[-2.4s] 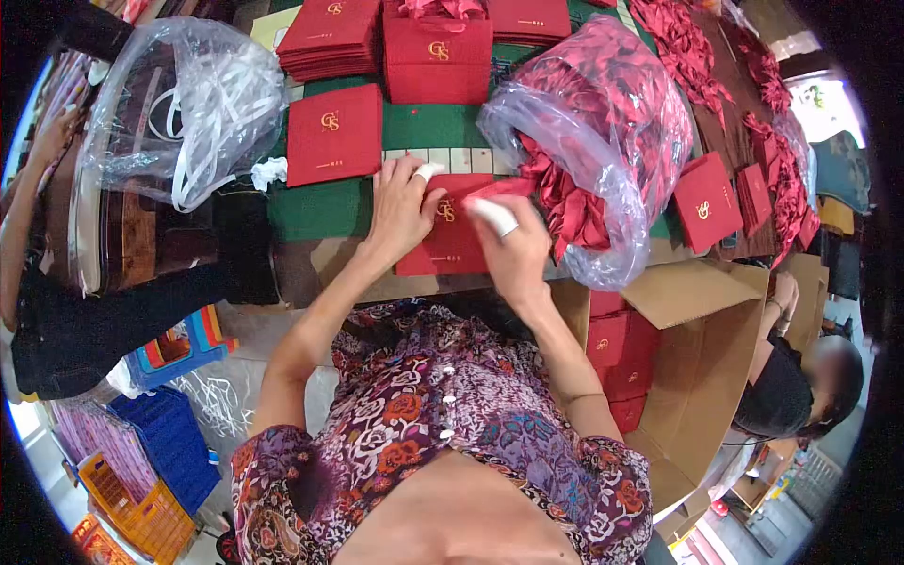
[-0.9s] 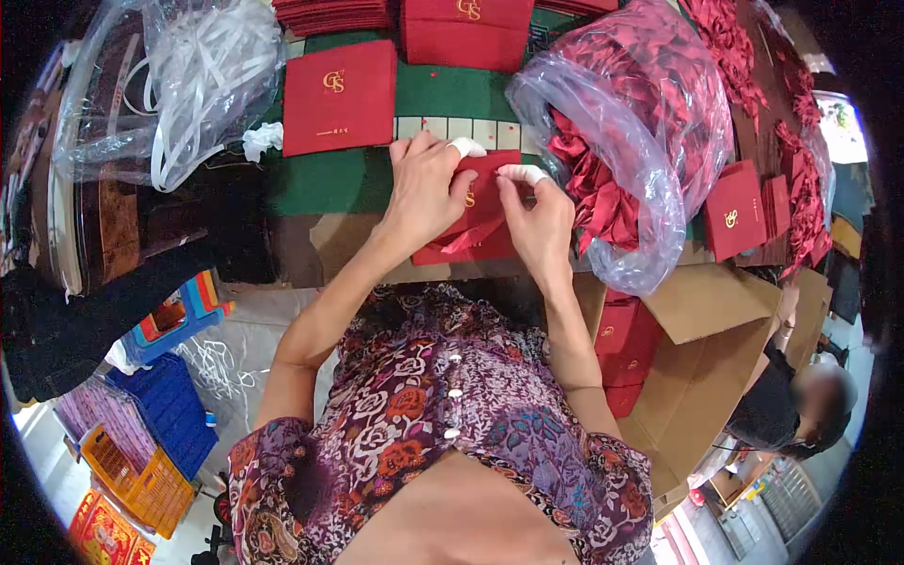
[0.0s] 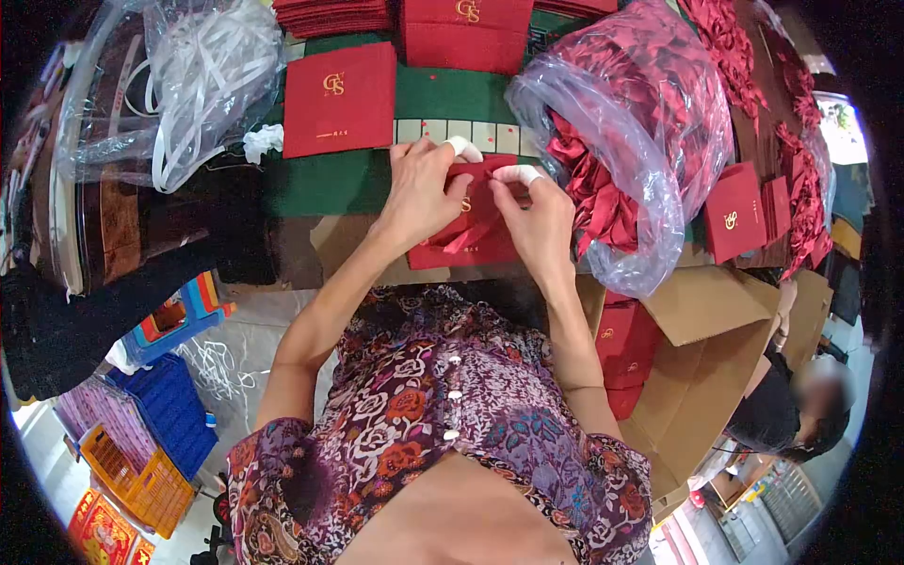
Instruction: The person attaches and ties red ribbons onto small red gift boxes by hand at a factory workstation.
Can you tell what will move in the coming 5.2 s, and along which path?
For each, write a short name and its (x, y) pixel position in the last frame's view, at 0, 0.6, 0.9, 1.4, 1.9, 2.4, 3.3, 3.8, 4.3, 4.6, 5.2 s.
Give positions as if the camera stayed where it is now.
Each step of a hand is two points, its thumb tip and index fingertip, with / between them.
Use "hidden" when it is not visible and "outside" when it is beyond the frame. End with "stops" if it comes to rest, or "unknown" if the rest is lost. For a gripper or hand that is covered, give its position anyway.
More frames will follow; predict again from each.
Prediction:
red paper gift bag with gold logo: (463, 212) (460, 226) (450, 223) (453, 233) (452, 233) (449, 231) (451, 234) (454, 237) (458, 234) (461, 237) (464, 242)
red satin ribbon: (470, 236) (469, 241) (474, 226) (465, 219) (444, 227) (445, 228) (450, 191) (459, 200) (467, 169) (466, 161) (500, 234)
left hand: (466, 178)/(472, 159) (469, 199)/(476, 185) (472, 201)/(474, 193) (429, 179)/(420, 164) (412, 174)/(405, 170) (391, 180)/(388, 172) (413, 198)/(410, 181) (411, 190)/(411, 183) (416, 191)/(415, 184) (428, 200)/(422, 190) (447, 214)/(437, 203)
right hand: (495, 183)/(503, 174) (502, 174)/(500, 166) (483, 186)/(486, 190) (514, 146)/(516, 134) (441, 175)/(444, 167) (450, 169)/(452, 167) (443, 198)/(446, 186) (437, 204)/(445, 198) (435, 201)/(445, 190) (448, 196)/(453, 182) (452, 192)/(455, 197)

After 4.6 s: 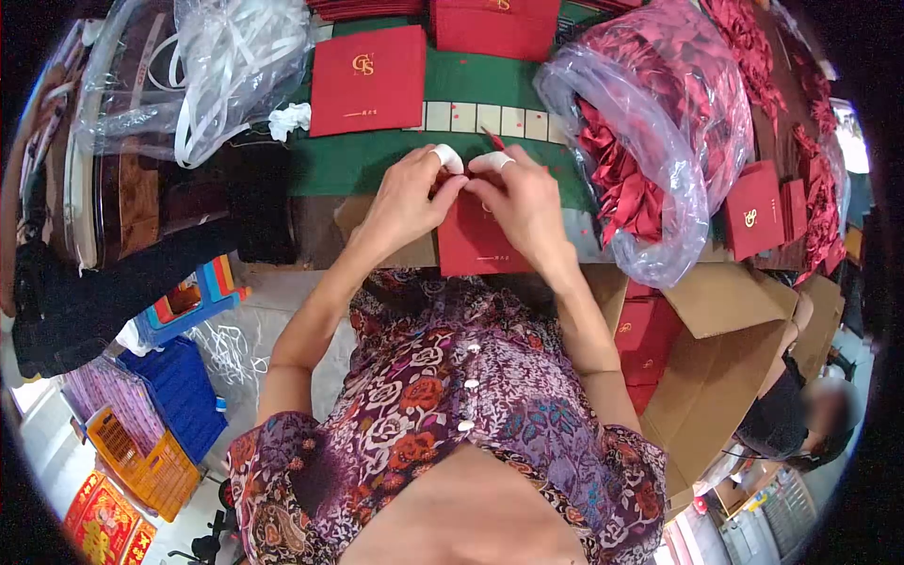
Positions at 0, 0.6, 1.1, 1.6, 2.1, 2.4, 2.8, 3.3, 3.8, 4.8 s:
red paper gift bag with gold logo: (489, 220) (491, 225) (492, 216) (492, 216) (492, 211) (499, 207) (506, 213) (404, 176) (480, 213) (482, 216)
red satin ribbon: (496, 144) (529, 217) (500, 201) (502, 199) (507, 197) (526, 197) (548, 124) (486, 126) (514, 143) (486, 121)
red satin ribbon: hidden hidden hidden hidden hidden hidden hidden hidden (604, 147) (524, 188)
left hand: (457, 180)/(452, 171) (476, 195)/(467, 183) (456, 157)/(443, 147) (474, 145)/(463, 133) (494, 143)/(479, 133) (500, 161)/(471, 122) (488, 232)/(474, 176) (389, 213)/(379, 174) (508, 255)/(515, 192) (473, 174)/(460, 151)
right hand: (478, 178)/(483, 164) (482, 174)/(484, 179) (517, 114)/(518, 113) (507, 135)/(513, 130) (501, 137)/(495, 138) (518, 134)/(512, 140) (564, 82)/(553, 92) (565, 133)/(566, 117) (595, 165)/(601, 158) (587, 182)/(594, 195)

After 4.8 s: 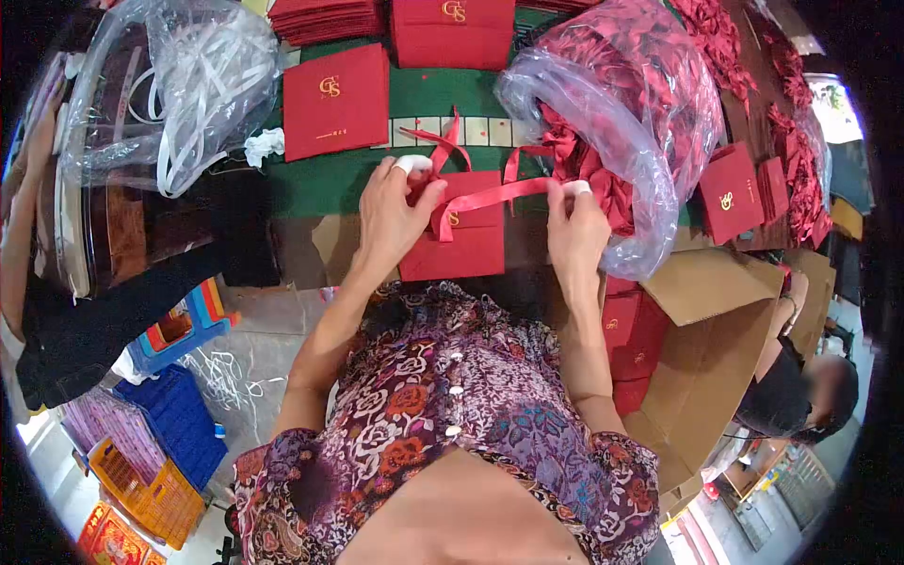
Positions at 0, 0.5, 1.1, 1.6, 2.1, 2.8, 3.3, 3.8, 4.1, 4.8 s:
red paper gift bag with gold logo: (452, 226) (449, 227) (449, 224) (452, 224) (457, 223) (457, 226) (464, 226) (459, 226) (463, 219) (469, 214)
red satin ribbon: (492, 195) (487, 203) (462, 221) (463, 227) (472, 237) (477, 239) (485, 247) (479, 248) (479, 249) (463, 227)
left hand: (440, 185)/(426, 164) (437, 187)/(431, 175) (446, 186)/(437, 169) (447, 181)/(448, 169) (461, 186)/(458, 170) (461, 189)/(458, 174) (469, 191)/(462, 171) (476, 198)/(476, 187) (480, 196)/(484, 188) (455, 169)/(445, 144)
right hand: (553, 182)/(562, 195) (536, 179)/(548, 175) (466, 178)/(477, 163) (486, 194)/(490, 189) (485, 193)/(490, 194) (485, 192)/(488, 193) (502, 177)/(504, 166) (492, 181)/(493, 178) (494, 179)/(491, 182) (500, 163)/(501, 152)

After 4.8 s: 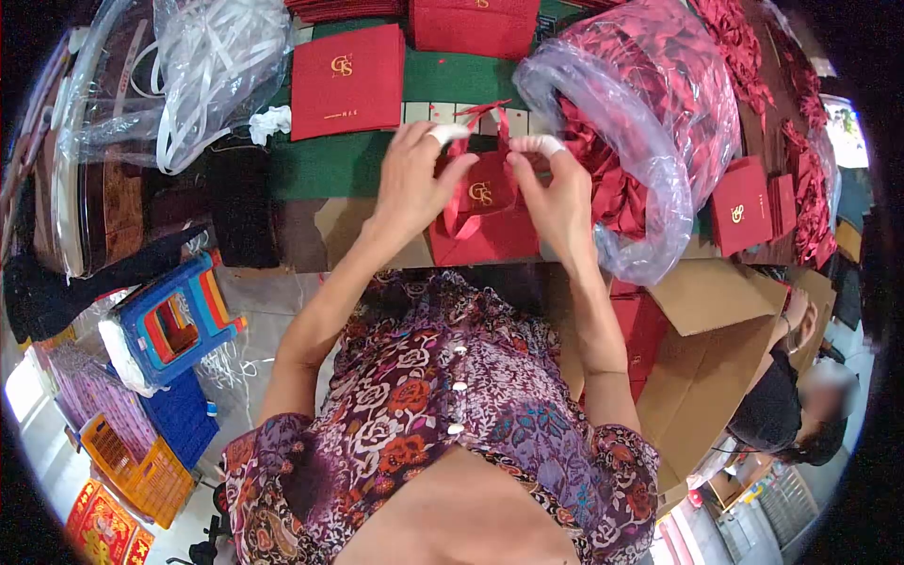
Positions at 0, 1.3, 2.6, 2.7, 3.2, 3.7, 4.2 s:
red paper gift bag with gold logo: (480, 206) (482, 207) (498, 222) (498, 223) (500, 228) (495, 220) (495, 220)
red satin ribbon: (473, 219) (463, 198) (499, 246) (500, 245) (501, 224) (501, 212) (495, 208)
left hand: (469, 159)/(460, 132) (440, 181)/(437, 158) (474, 190)/(466, 177) (473, 191)/(461, 179) (466, 194)/(461, 179) (478, 148)/(456, 129) (490, 146)/(481, 133)
right hand: (516, 157)/(517, 145) (467, 185)/(473, 177) (488, 175)/(488, 175) (486, 175)/(486, 176) (487, 140)/(489, 151) (527, 140)/(541, 146) (506, 144)/(508, 142)

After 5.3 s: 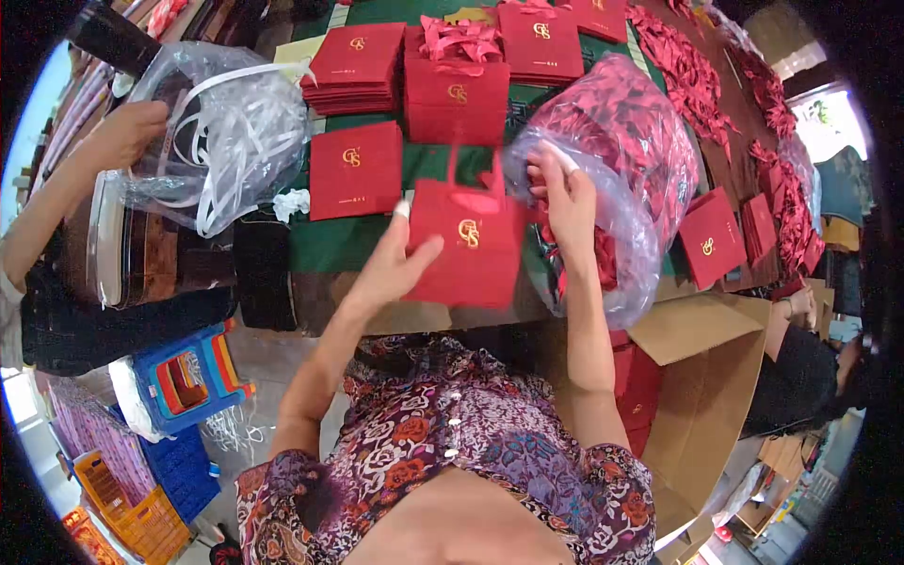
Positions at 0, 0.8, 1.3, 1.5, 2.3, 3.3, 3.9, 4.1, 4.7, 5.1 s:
red paper gift bag with gold logo: (465, 243) (459, 112) stops
red paper gift bag with gold logo: (355, 169) (355, 169) (385, 221) (420, 253) (446, 282) (458, 282) (461, 281) (458, 284) (459, 289) (443, 275)
red satin ribbon: (458, 148) (457, 43) stops
red satin ribbon: (477, 201) (461, 76) stops
red satin ribbon: hidden (504, 216) (506, 219) (505, 230) (509, 255) (500, 249) (493, 259) (496, 273) (495, 265) (480, 239)
left hand: (442, 240)/(428, 197) (431, 118)/(391, 83) (408, 186)/(398, 166) (449, 220)/(438, 200) (455, 257)/(451, 233) (460, 247)/(464, 237) (475, 250)/(468, 235) (479, 268)/(477, 251) (483, 274)/(481, 262) (461, 245)/(453, 230)
right hand: (545, 158)/(539, 144) (498, 260)/(496, 242) (481, 246)/(477, 231) (488, 249)/(489, 239) (480, 265)/(486, 262) (476, 252)/(484, 250) (499, 229)/(502, 223) (494, 244)/(494, 242) (489, 209)/(490, 211) (522, 242)/(522, 229)

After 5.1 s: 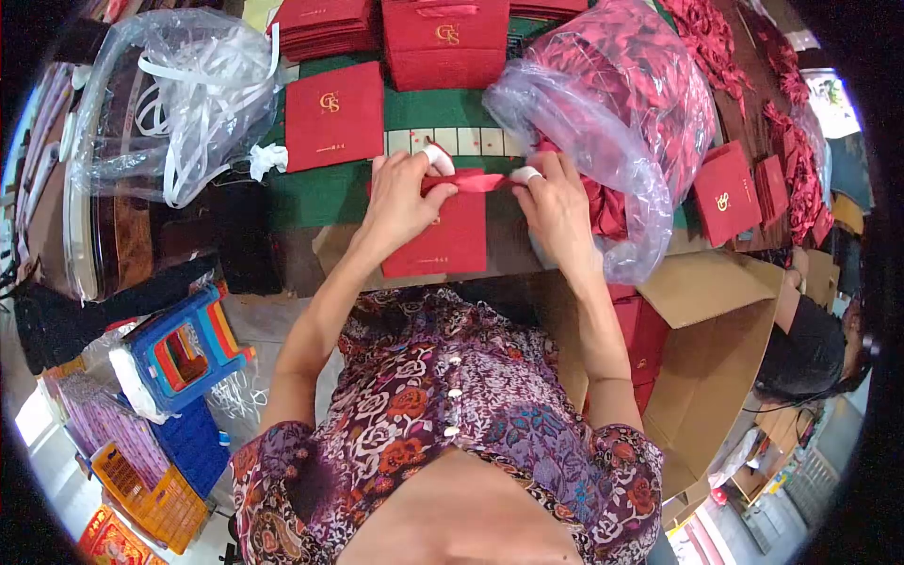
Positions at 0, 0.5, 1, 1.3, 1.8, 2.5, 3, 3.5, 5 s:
red paper gift bag with gold logo: (434, 223) (427, 222) (425, 244) (427, 244) (424, 243) (454, 245) (457, 246) (465, 240) (467, 237)
red satin ribbon: (475, 182) (470, 174) (458, 172) (457, 181) (463, 227) (474, 180) (467, 191) (472, 178) (462, 188)
left hand: (452, 189)/(444, 173) (430, 158)/(439, 150) (451, 182)/(443, 167) (445, 193)/(445, 176) (401, 209)/(393, 175) (431, 220)/(424, 193) (425, 206)/(424, 194) (429, 201)/(427, 195) (444, 204)/(438, 187)
right hand: (522, 185)/(522, 171) (439, 239)/(446, 224) (433, 257)/(431, 238) (486, 165)/(477, 158) (467, 215)/(474, 208) (464, 216)/(470, 208) (447, 218)/(455, 212) (446, 211)/(457, 207) (462, 196)/(460, 183)

